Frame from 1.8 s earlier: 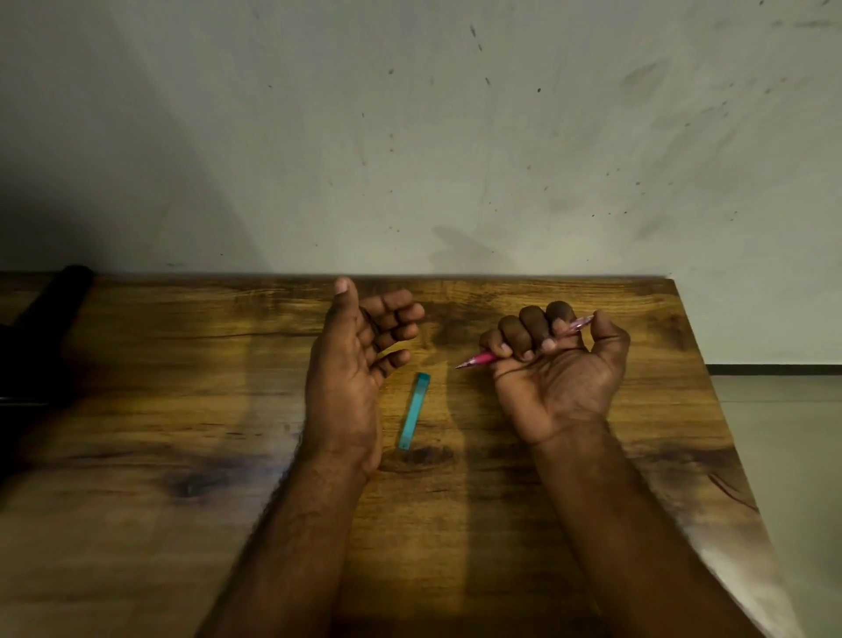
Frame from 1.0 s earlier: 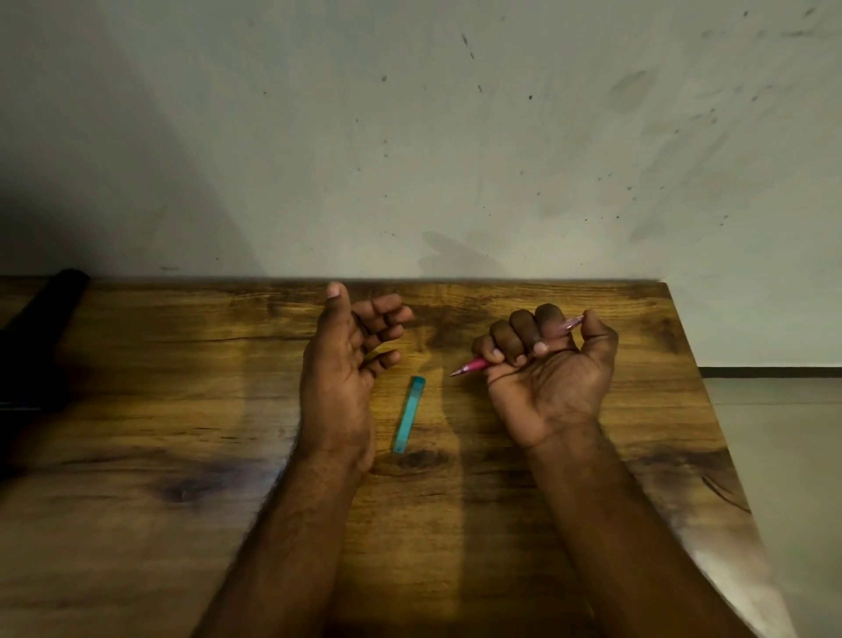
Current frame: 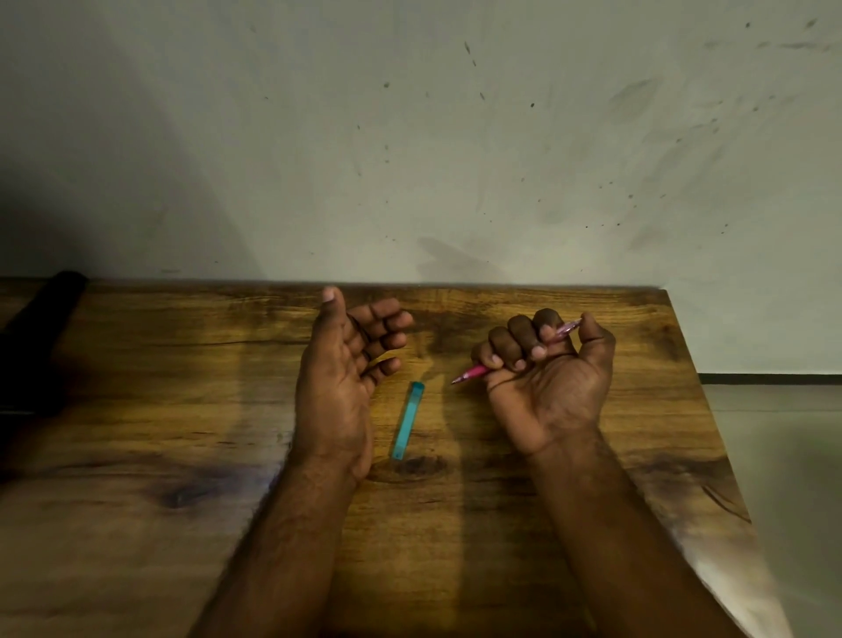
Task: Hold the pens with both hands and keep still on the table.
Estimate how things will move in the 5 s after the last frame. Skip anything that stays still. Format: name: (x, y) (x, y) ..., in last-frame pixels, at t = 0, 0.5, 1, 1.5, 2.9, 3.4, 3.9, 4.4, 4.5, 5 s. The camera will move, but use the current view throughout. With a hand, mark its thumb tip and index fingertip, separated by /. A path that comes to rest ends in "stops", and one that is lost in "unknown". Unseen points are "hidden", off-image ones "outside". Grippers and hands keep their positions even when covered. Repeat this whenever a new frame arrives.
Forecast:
left hand: (327, 293)/(399, 304) (328, 294)/(398, 306) (361, 305)/(396, 319) (351, 302)/(393, 317) (351, 298)/(399, 314) (347, 293)/(394, 309) stops

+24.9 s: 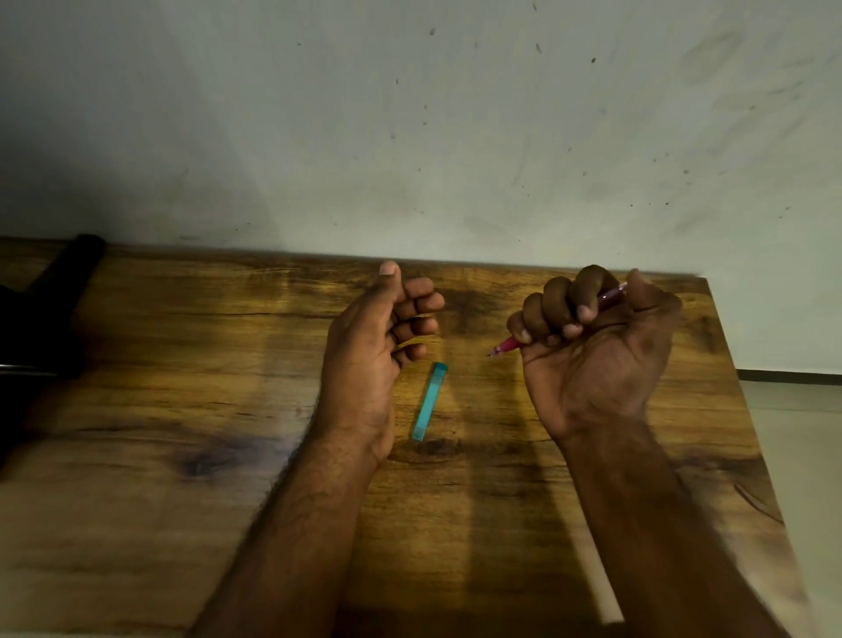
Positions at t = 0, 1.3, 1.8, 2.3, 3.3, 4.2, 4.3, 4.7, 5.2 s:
pink mechanical pencil: (558, 321) (550, 328) (547, 332) (543, 337) stops
right hand: (619, 276)/(581, 320) (621, 290)/(586, 317) (619, 293)/(587, 320) (609, 291)/(585, 330) (602, 289)/(580, 328) stops

